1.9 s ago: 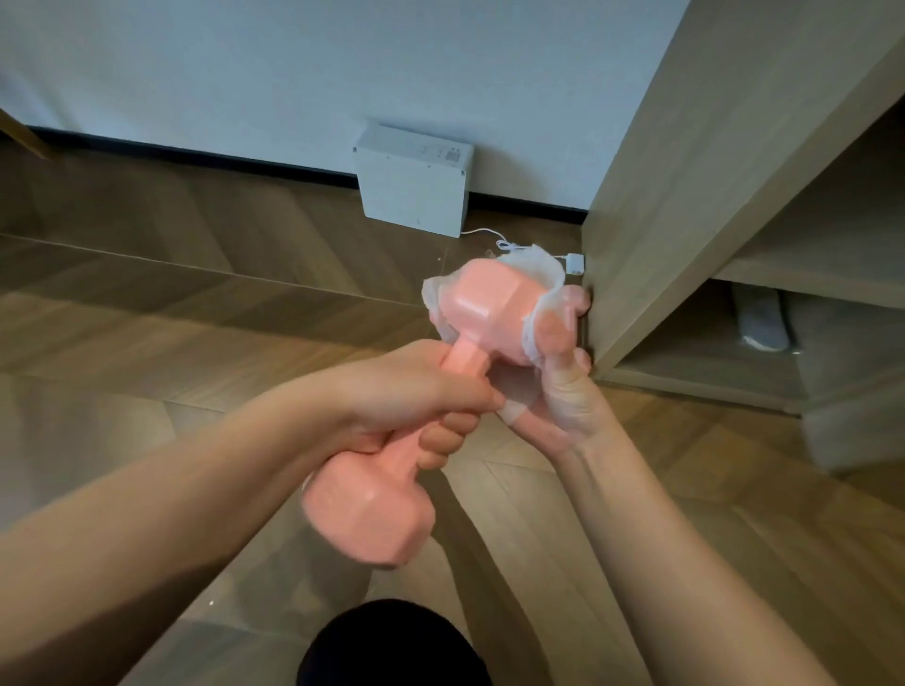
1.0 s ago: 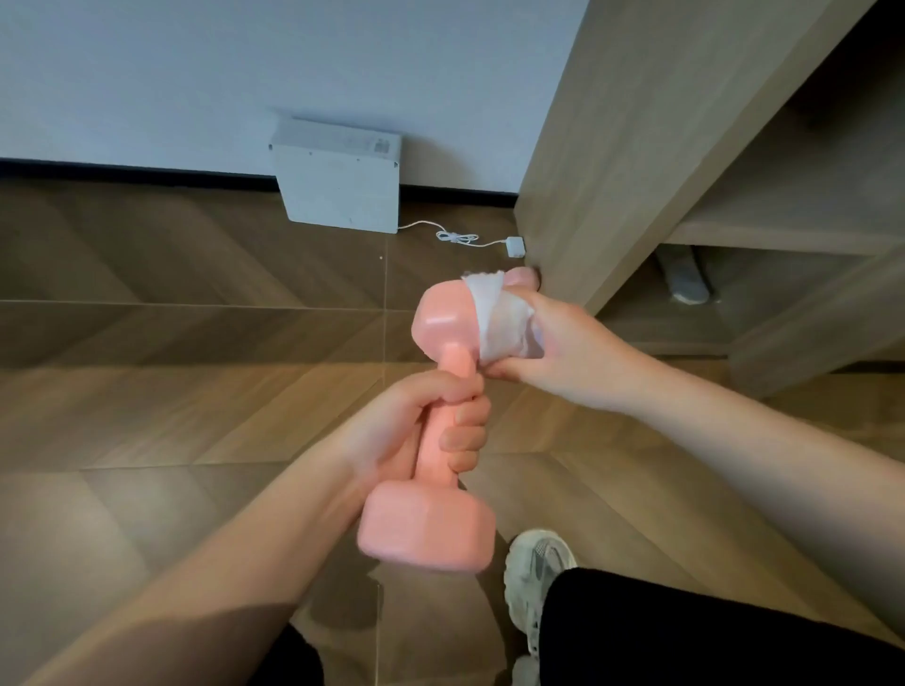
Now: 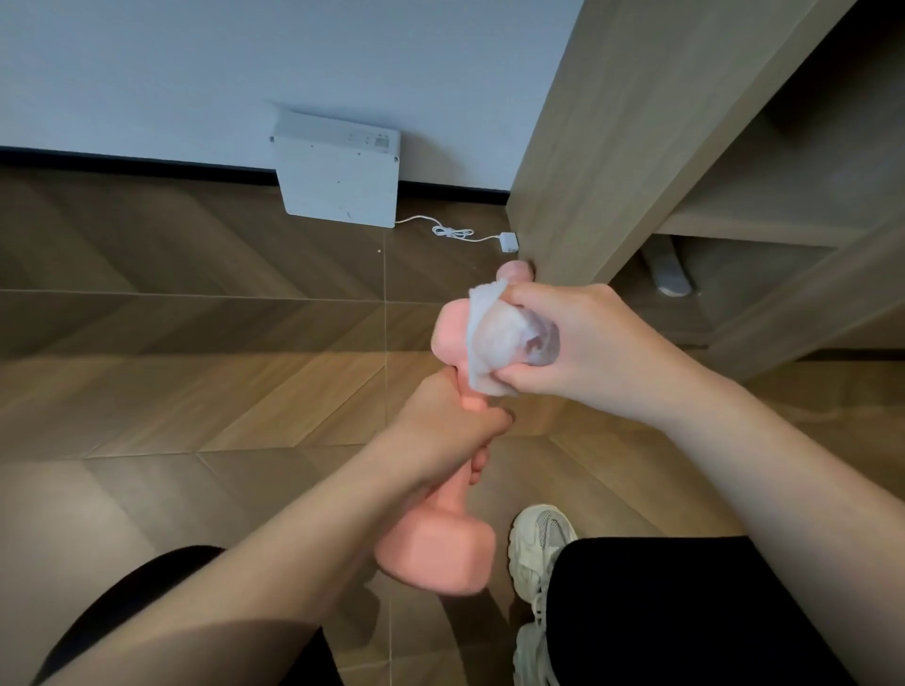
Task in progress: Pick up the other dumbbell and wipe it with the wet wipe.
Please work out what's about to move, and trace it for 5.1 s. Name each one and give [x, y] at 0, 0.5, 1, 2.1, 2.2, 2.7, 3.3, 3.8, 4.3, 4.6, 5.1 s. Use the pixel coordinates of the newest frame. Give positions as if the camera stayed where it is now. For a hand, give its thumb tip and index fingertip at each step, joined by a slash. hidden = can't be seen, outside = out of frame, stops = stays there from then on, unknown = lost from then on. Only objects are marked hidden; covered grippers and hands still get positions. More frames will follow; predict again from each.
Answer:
pink dumbbell: [455, 441] [439, 431] [428, 430] [414, 416] [418, 416] [430, 424] [415, 426] [395, 387] [407, 358] [441, 349] [508, 230]
white wet wipe: [505, 335] [488, 323] [489, 306] [497, 330] [488, 318] [491, 325] [470, 323] [490, 349] [423, 424] [441, 404] [471, 282]
left hand: [508, 419]/[500, 403] [480, 411]/[481, 400] [484, 401]/[442, 380] [465, 393]/[436, 388] [471, 390]/[437, 384] [465, 397]/[457, 384] [463, 405]/[442, 389] [447, 319]/[428, 348] [427, 294]/[437, 313] [403, 321]/[412, 339] [432, 301]/[478, 325]
right hand: [497, 374]/[512, 340] [479, 359]/[476, 307] [473, 354]/[463, 292] [496, 290]/[453, 253] [481, 307]/[456, 236] [466, 350]/[454, 300] [457, 352]/[439, 293] [480, 380]/[477, 355] [393, 429]/[388, 413] [412, 399]/[409, 396] [440, 272]/[443, 267]

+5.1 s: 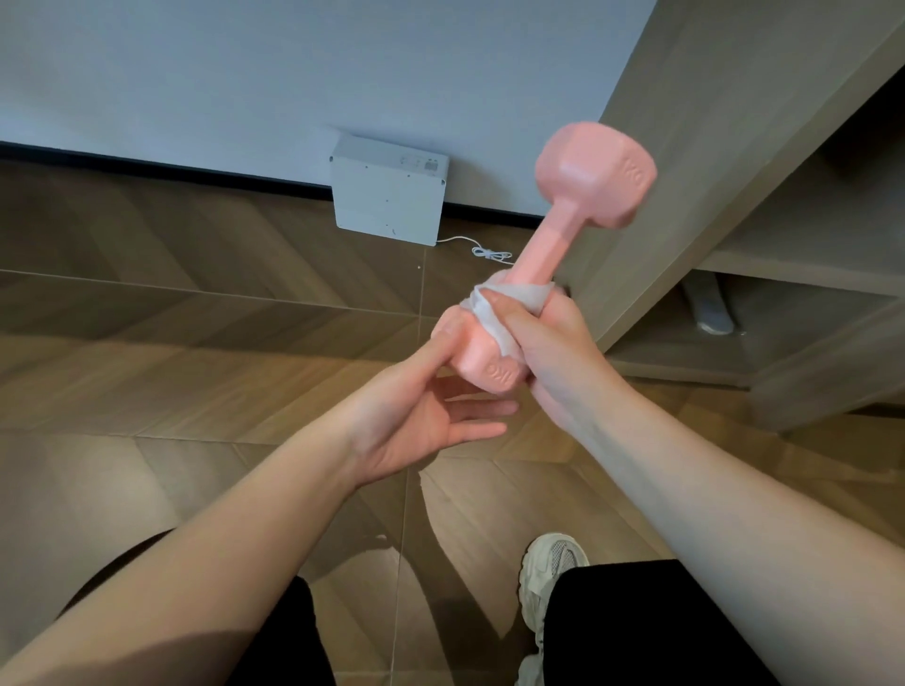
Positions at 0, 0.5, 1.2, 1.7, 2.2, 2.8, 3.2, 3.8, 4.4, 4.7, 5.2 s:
pink dumbbell: [542, 257] [542, 262] [563, 283] [562, 282] [566, 287] [571, 285] [571, 288] [556, 297] [567, 297] [559, 300] [552, 249]
white wet wipe: [502, 304] [532, 267] [582, 259] [579, 261] [580, 268] [588, 264] [588, 265] [571, 276] [578, 279] [560, 286] [538, 268]
left hand: [463, 319]/[506, 345] [493, 357]/[442, 315] [510, 383]/[467, 284] [500, 378]/[479, 271] [517, 336]/[483, 281] [512, 374]/[485, 265] [526, 365]/[482, 252] [497, 315]/[486, 296] [525, 340]/[484, 273] [505, 393]/[517, 294] [449, 255]/[502, 285]
right hand: [474, 293]/[477, 288] [523, 215]/[525, 237] [565, 230]/[587, 256] [562, 241]/[588, 260] [563, 245]/[583, 263] [568, 242]/[589, 260] [561, 243]/[567, 251] [551, 250]/[561, 262] [557, 254]/[577, 275] [541, 264]/[563, 281] [507, 225]/[516, 237]

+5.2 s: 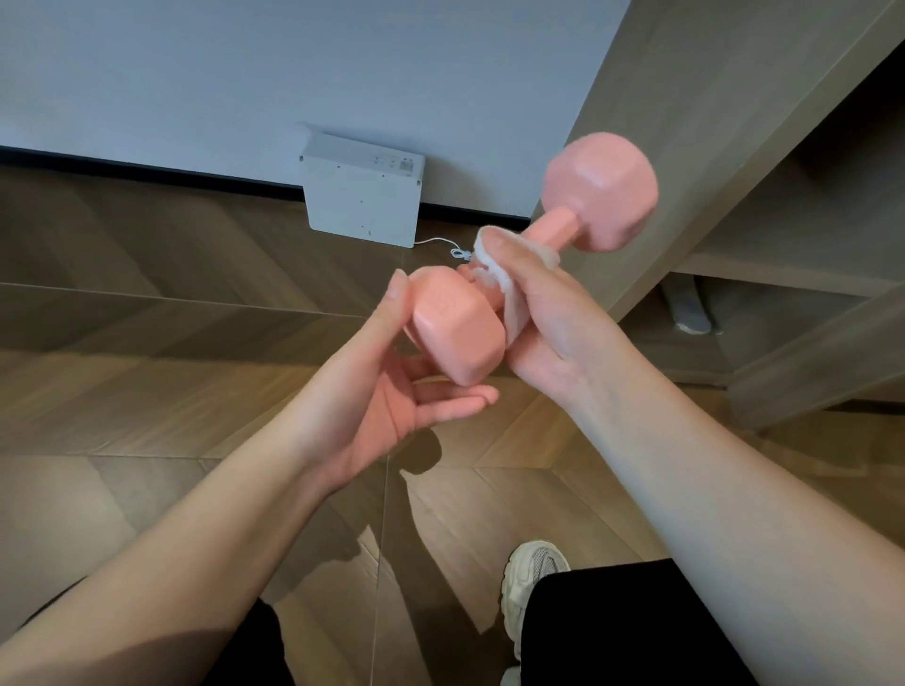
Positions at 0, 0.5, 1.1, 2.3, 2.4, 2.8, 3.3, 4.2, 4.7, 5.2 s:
pink dumbbell: [523, 260] [496, 273] [497, 258] [474, 291] [481, 290] [492, 274] [482, 267] [483, 257] [476, 250] [492, 246]
white wet wipe: [509, 280] [478, 327] [468, 313] [459, 331] [459, 332] [462, 307] [463, 301] [524, 250] [480, 263] [446, 315]
left hand: [411, 268]/[472, 298] [399, 279]/[418, 301] [380, 285]/[432, 286] [405, 343]/[388, 262] [412, 357]/[391, 258] [388, 310]/[372, 256] [379, 293]/[412, 307] [393, 363]/[383, 263] [373, 315]/[358, 241] [354, 276]/[429, 313]
right hand: [476, 234]/[486, 247] [445, 288]/[430, 283] [442, 275]/[425, 268] [423, 311]/[417, 297] [420, 302]/[427, 301] [425, 275]/[425, 265] [436, 283]/[444, 263] [511, 238]/[521, 234] [467, 232]/[472, 229] [411, 289]/[416, 263]

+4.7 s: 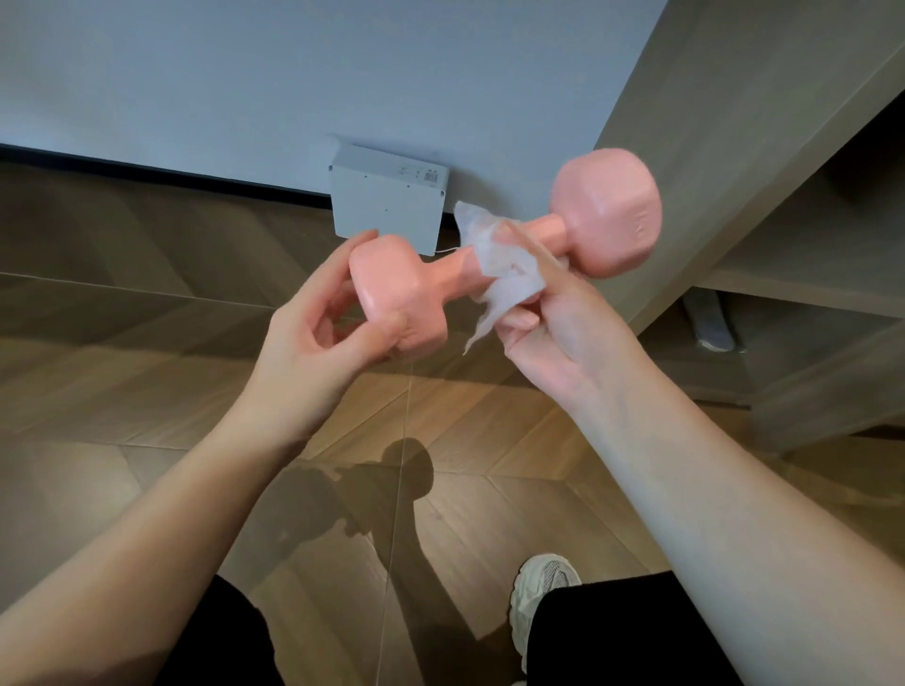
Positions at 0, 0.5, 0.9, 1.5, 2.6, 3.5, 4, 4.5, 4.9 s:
pink dumbbell: [498, 256] [513, 252] [476, 254] [495, 261] [476, 299] [438, 303] [438, 323] [435, 347] [436, 370]
white wet wipe: [501, 269] [467, 318] [444, 335] [462, 335] [490, 301] [530, 252] [549, 241] [538, 271] [528, 285]
left hand: [397, 315]/[385, 245] [380, 277]/[450, 315] [367, 286]/[444, 366] [378, 290]/[457, 348] [399, 302]/[432, 335] [384, 329]/[394, 343] [379, 358]/[371, 332] [371, 354]/[363, 356] [385, 387]/[389, 348]
right hand: [490, 238]/[495, 236] [434, 291]/[439, 267] [401, 321]/[407, 288] [418, 320]/[442, 290] [508, 234]/[465, 257] [541, 239]/[521, 199] [523, 228]/[501, 214] [536, 246]/[501, 261] [506, 307]/[507, 324]

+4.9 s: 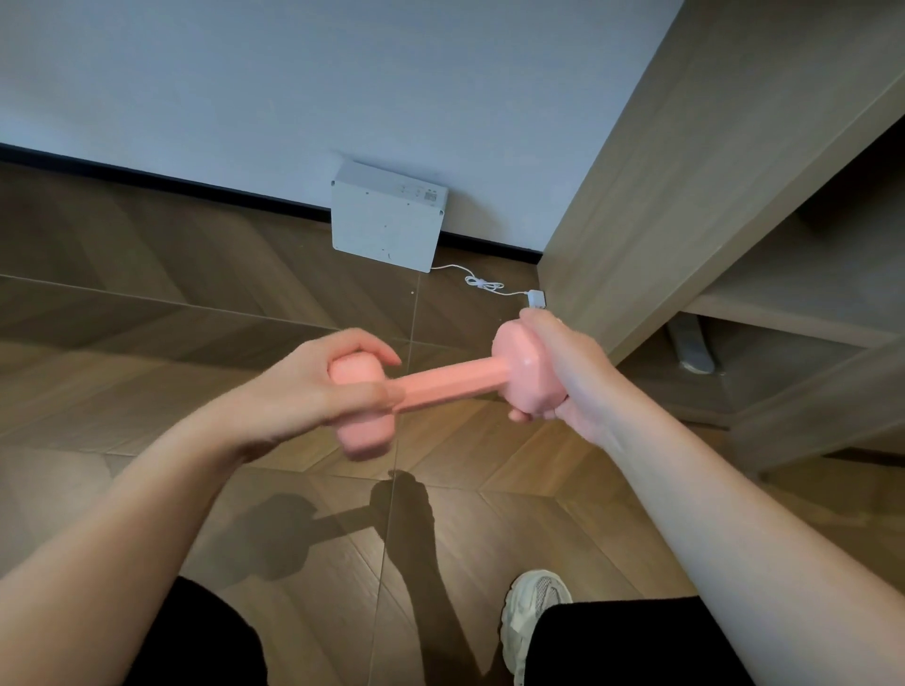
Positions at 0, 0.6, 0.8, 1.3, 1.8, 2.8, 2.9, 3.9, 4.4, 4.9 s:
pink dumbbell: [448, 383] [431, 419] [433, 409] [434, 415] [428, 427] [427, 420] [435, 419] [444, 427] [436, 440] [427, 430]
white wet wipe: [536, 305] [521, 322] [528, 320] [481, 336] [478, 342] [462, 327] [470, 322] [475, 321] [454, 345] [469, 325]
left hand: [406, 398]/[405, 361] [436, 452]/[427, 456] [440, 441]/[434, 442] [462, 437]/[454, 459] [462, 449]/[453, 469] [450, 450]/[438, 466] [467, 453]/[448, 466] [503, 427]/[477, 430] [481, 438]/[465, 428] [487, 437]/[458, 420]
right hand: [515, 325]/[513, 341] [532, 288]/[516, 308] [525, 286]/[496, 309] [460, 324]/[481, 306] [469, 374]/[457, 308] [450, 336]/[459, 290] [452, 330]/[466, 286] [457, 338]/[474, 283] [438, 363]/[454, 310] [450, 341]/[463, 291]

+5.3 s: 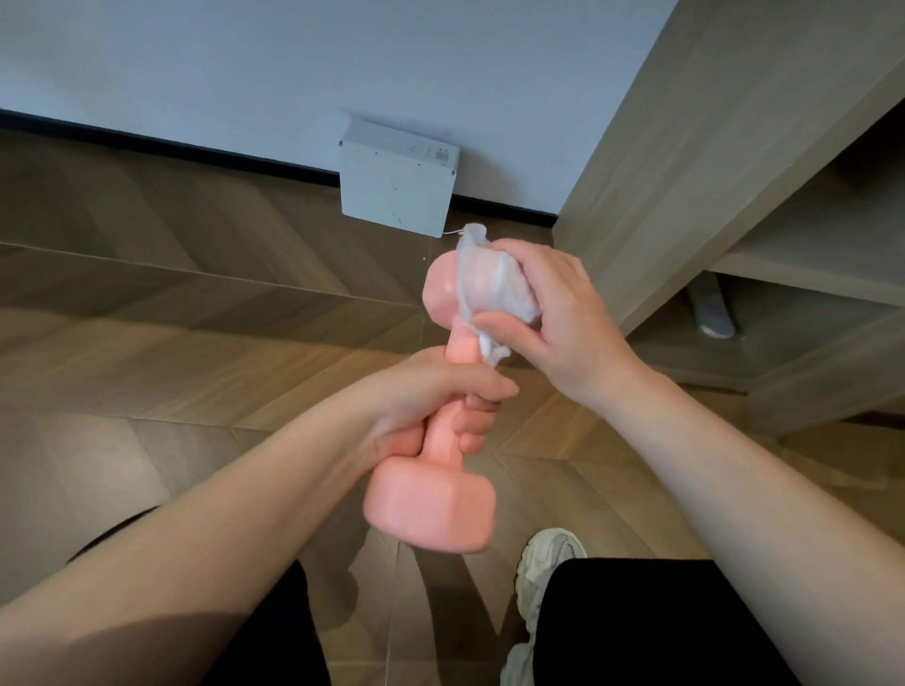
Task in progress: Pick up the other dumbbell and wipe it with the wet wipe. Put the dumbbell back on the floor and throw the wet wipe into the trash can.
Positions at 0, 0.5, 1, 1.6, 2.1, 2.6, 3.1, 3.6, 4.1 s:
pink dumbbell: [454, 396] [439, 418] [432, 395] [511, 357] [507, 344] [527, 309] [533, 314] [541, 306] [532, 302]
white wet wipe: [492, 287] [473, 308] [488, 282] [564, 373] hidden hidden hidden hidden hidden
left hand: [517, 402]/[483, 384] [495, 401]/[485, 385] [509, 353]/[482, 365] [514, 354]/[512, 349] [504, 347]/[496, 339] [518, 309]/[518, 311] [528, 316]/[528, 317] [543, 347]/[535, 317] [522, 366]/[520, 322]
right hand: [473, 307]/[483, 250] [452, 333]/[470, 273] [470, 313]/[480, 250] [566, 373]/[566, 383] [565, 356]/[572, 356] [568, 352]/[566, 349] [571, 362]/[565, 341] [571, 349]/[565, 336] [563, 357]/[566, 342]

